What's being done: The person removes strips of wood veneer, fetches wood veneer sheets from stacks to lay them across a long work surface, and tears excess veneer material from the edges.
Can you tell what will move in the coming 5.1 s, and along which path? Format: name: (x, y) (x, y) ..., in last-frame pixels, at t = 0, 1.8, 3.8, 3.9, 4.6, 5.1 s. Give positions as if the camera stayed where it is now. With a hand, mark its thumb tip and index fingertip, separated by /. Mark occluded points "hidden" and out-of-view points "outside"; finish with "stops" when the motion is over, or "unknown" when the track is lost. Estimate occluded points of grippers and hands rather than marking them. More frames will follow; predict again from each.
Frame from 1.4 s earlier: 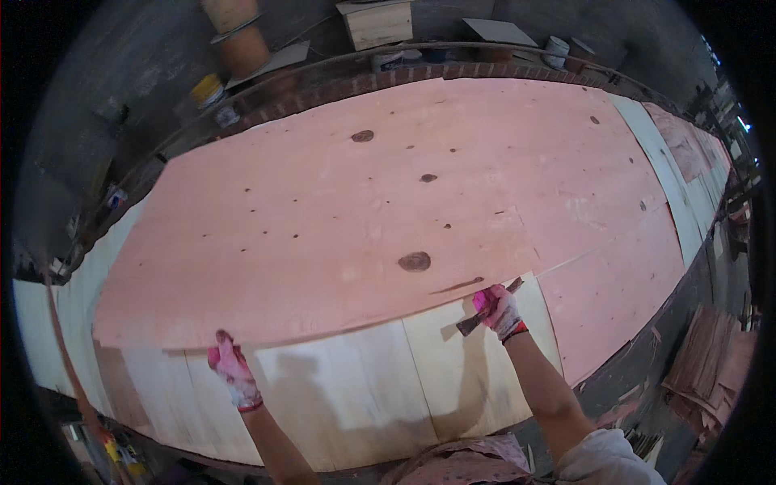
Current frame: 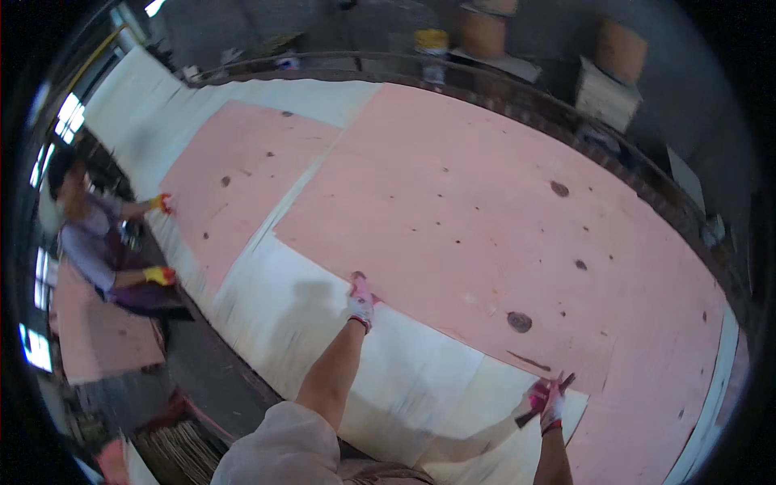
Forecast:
smooth pink veneer sheet with dark knots: (473, 224) (500, 234) stops
flat metal scraper knife: (544, 401) (499, 447) outside outside outside outside
left hand: (368, 276)/(372, 282) (384, 377)/(388, 378) (394, 417)/(387, 394) (393, 416)/(387, 397) (408, 483)/(425, 463) outside
right hand: (557, 382)/(551, 385) (501, 443)/(503, 436) outside/(447, 481) outside outside outside

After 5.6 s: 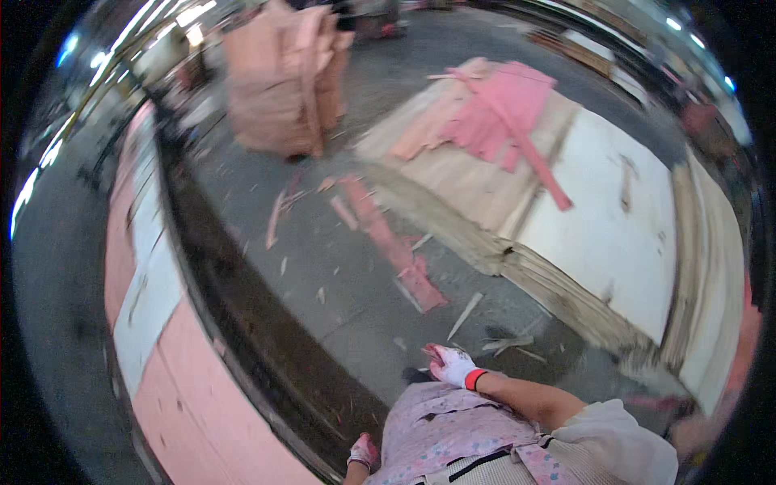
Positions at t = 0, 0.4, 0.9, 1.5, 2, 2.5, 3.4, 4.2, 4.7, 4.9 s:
flat metal scraper knife: (434, 356) (509, 321) (544, 287) (597, 291) (563, 300) (443, 306) (206, 289) (169, 332) (201, 350) (207, 344)
white veneer sheet with long brown knot: (603, 218) (603, 218) (603, 218) (633, 176) (548, 123) (260, 128) (146, 370) (139, 385) (159, 406) (167, 408)
left hand: (368, 435)/(372, 437) (342, 331)/(344, 334) (430, 272)/(431, 275) (577, 180)/(572, 180) (522, 142)/(516, 141) (240, 303)/(239, 295) (274, 441)/(275, 441) (223, 467)/(232, 464) (241, 483)/outside (260, 480)/(270, 484)
right hand: (434, 362)/(432, 348) (512, 303)/(509, 304) (556, 275)/(549, 275) (612, 276)/(604, 269) (570, 299)/(565, 291) (417, 199)/(400, 203) (190, 282)/(190, 293) (162, 322)/(159, 331) (188, 343)/(194, 350) (195, 340)/(198, 343)

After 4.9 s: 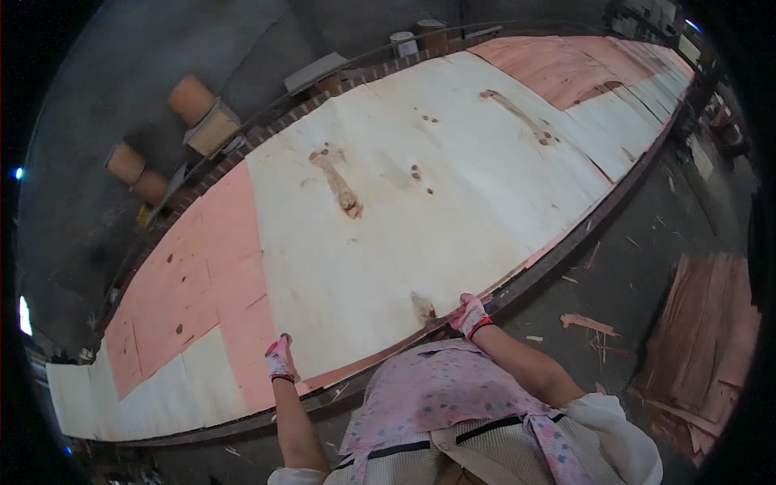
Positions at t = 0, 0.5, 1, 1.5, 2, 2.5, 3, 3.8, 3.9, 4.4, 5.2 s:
flat metal scraper knife: (455, 315) (451, 317) (458, 325) (519, 349) (530, 438) (547, 436) (581, 400) (614, 333) (613, 332) (581, 284) (541, 231)
white veneer sheet with long brown knot: (366, 230) (357, 235) (364, 236) (366, 235) (360, 228) (349, 229) (372, 226) (364, 225) (363, 225) (354, 234) (365, 233)
thin white veneer strip: hidden hidden hidden hidden hidden hidden hidden hidden (529, 214) (520, 241) (522, 212)
left hand: (284, 336)/(282, 339) (285, 347)/(277, 351) (350, 362)/(337, 337) (351, 359)/(346, 349) (437, 339)/(431, 322) (455, 336)/(440, 315) (518, 263)/(509, 243) (514, 265)/(515, 247) (511, 265)/(514, 247) (499, 265)/(484, 250) (519, 267)/(513, 246)
right hand: (463, 292)/(458, 299) (447, 297)/(450, 305) (461, 300)/(460, 307) (528, 333)/(530, 337) (551, 424)/(548, 427) (560, 424)/(559, 427) (595, 386)/(593, 386) (621, 314)/(619, 315) (617, 314)/(616, 313) (580, 285)/(577, 277) (533, 236)/(530, 233)

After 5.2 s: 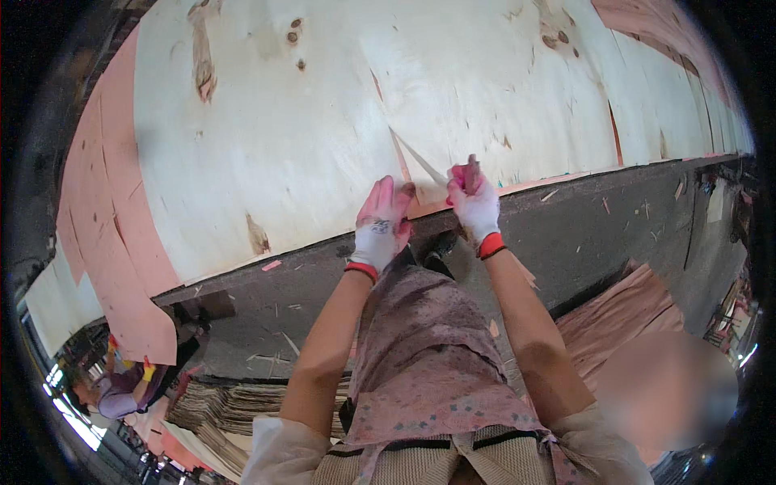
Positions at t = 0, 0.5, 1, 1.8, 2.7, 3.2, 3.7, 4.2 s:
flat metal scraper knife: (470, 178) (478, 100) (468, 255) (372, 183) (211, 97) (222, 104) (274, 197) (346, 360)
thin white veneer strip: (422, 161) (441, 94) (441, 226) (231, 208) (177, 122) (166, 100) (168, 106) hidden
left hand: (404, 220)/(406, 188) (410, 227)/(417, 198) (396, 210)/(391, 193) (235, 210)/(233, 190) (153, 167)/(161, 161) (166, 196)/(178, 196) (153, 234)/(156, 246) (274, 342)/(283, 329)
right hand: (453, 180)/(454, 170) (469, 103)/(472, 87) (473, 226)/(467, 223) (342, 190)/(345, 174) (202, 107)/(203, 89) (220, 110)/(216, 106) (268, 184)/(268, 183) (334, 352)/(341, 346)

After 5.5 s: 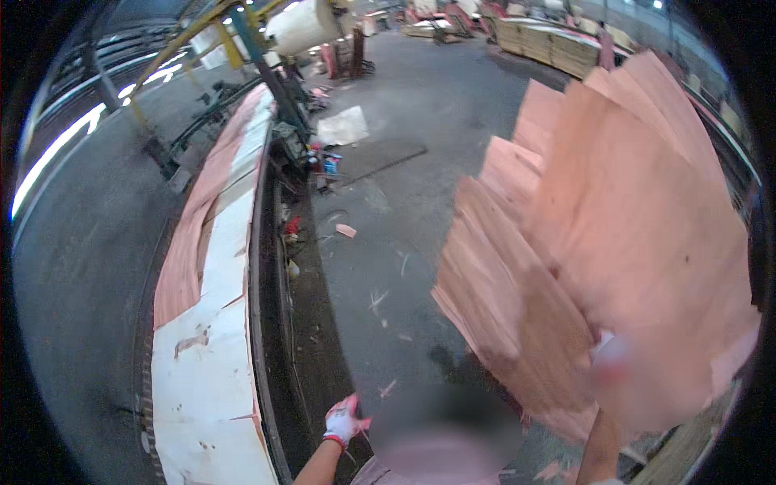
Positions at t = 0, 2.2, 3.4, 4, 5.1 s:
flat metal scraper knife: hidden hidden (204, 360) (173, 356) (75, 328)
wrinkled salmon-pink veneer sheet: (643, 242) (160, 310) (171, 388) (143, 379) (88, 413)
left hand: (373, 423)/(354, 397) (215, 413)/(215, 403) (213, 460)/(219, 456) (153, 424)/(158, 420) unknown

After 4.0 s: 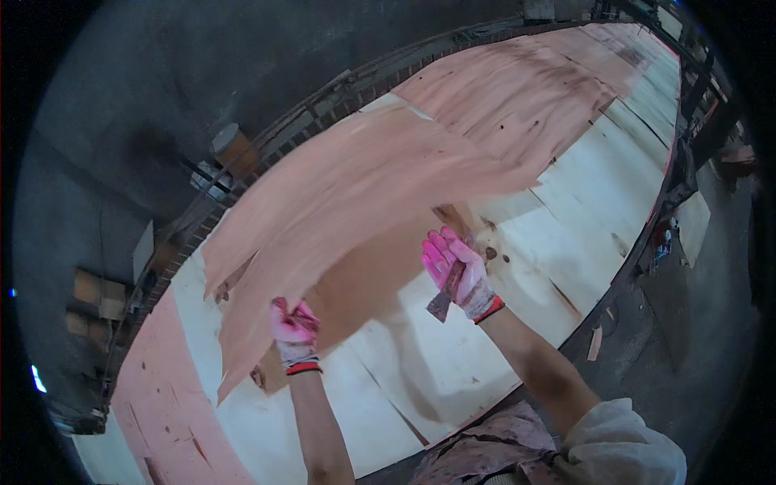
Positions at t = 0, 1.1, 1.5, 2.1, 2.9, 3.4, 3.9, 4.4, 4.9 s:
flat metal scraper knife: (447, 289) (219, 25) (343, 287) (382, 347) (396, 283) (438, 268) (436, 273) (447, 282) (369, 294)
wrinkled salmon-pink veneer sheet: (339, 200) (116, 321) (110, 117) (328, 245) (328, 244) (341, 239) (334, 244) (319, 245) (302, 256)

